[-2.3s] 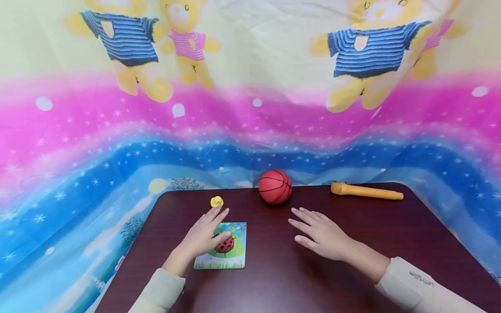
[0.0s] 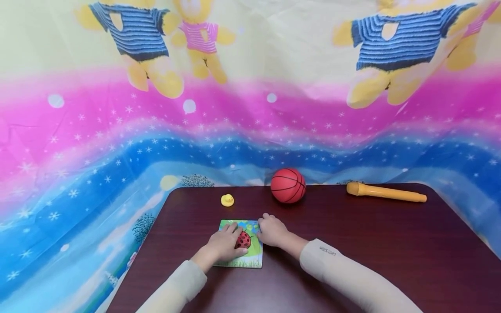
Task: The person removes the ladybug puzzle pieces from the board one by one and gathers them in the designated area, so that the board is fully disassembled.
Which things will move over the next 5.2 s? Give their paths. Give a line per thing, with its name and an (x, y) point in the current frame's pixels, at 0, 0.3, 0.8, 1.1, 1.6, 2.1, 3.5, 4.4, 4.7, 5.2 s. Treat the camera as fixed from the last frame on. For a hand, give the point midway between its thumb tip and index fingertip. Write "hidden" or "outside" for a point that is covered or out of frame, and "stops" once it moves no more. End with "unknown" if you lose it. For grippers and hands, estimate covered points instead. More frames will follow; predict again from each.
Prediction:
blue corner puzzle piece: (254, 226) (254, 226) (254, 226) (252, 226) (252, 227) (254, 226) (253, 225) (315, 214) (329, 215) (350, 217)
right hand: (261, 230) (262, 232) (264, 228) (259, 231) (259, 232) (260, 228) (257, 225) (318, 208) (332, 209) (354, 209)

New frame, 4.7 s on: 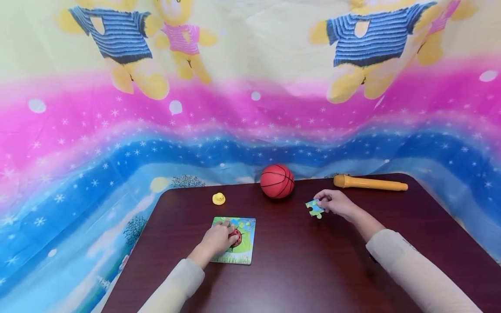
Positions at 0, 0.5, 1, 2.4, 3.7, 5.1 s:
blue corner puzzle piece: (315, 208) (335, 208) (355, 211) hidden (366, 218) (366, 218)
left hand: (238, 233) (239, 232) (238, 232) (227, 241) stops
right hand: (319, 202) (339, 201) (359, 205) unknown

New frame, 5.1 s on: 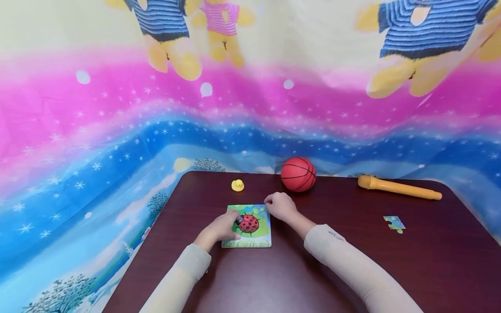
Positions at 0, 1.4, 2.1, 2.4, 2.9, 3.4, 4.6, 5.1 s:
right hand: (267, 204) (250, 211) stops

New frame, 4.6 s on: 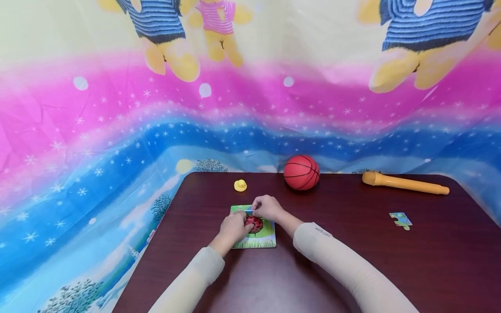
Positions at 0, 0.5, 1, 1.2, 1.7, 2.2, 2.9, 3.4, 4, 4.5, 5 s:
blue, green and red edge puzzle piece: (249, 212) (249, 211) (250, 204) (258, 203) (300, 200) (339, 211) (347, 211) (345, 211) (343, 211) (357, 215) (362, 215)
right hand: (256, 213) (256, 210) (257, 201) (265, 198) (308, 196) (346, 206) (356, 208) (357, 210) (342, 220) (356, 223) (347, 209)

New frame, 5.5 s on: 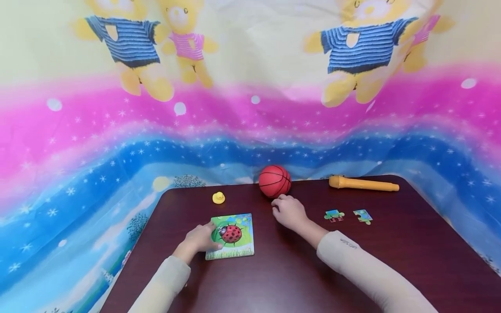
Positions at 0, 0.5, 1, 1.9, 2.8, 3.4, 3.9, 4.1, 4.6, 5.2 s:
green corner puzzle piece: (218, 223) (218, 223) (218, 223) (216, 221) (215, 220) (217, 221) (218, 220) (230, 215) (273, 211) (299, 216)
right hand: (275, 207) (241, 223) (227, 224) (217, 222) (215, 215) (223, 214) (226, 216) (234, 211) (276, 205) (303, 211)

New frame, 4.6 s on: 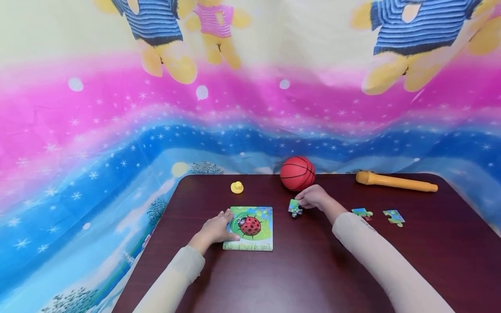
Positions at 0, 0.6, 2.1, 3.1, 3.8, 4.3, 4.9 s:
green corner puzzle piece: (295, 207) (324, 213) hidden (330, 215) stops
left hand: (239, 226) (240, 227) (239, 228) (250, 234) (250, 238) stops
right hand: (299, 201) (328, 208) (319, 202) (266, 236) (265, 234) (268, 228) (269, 226)

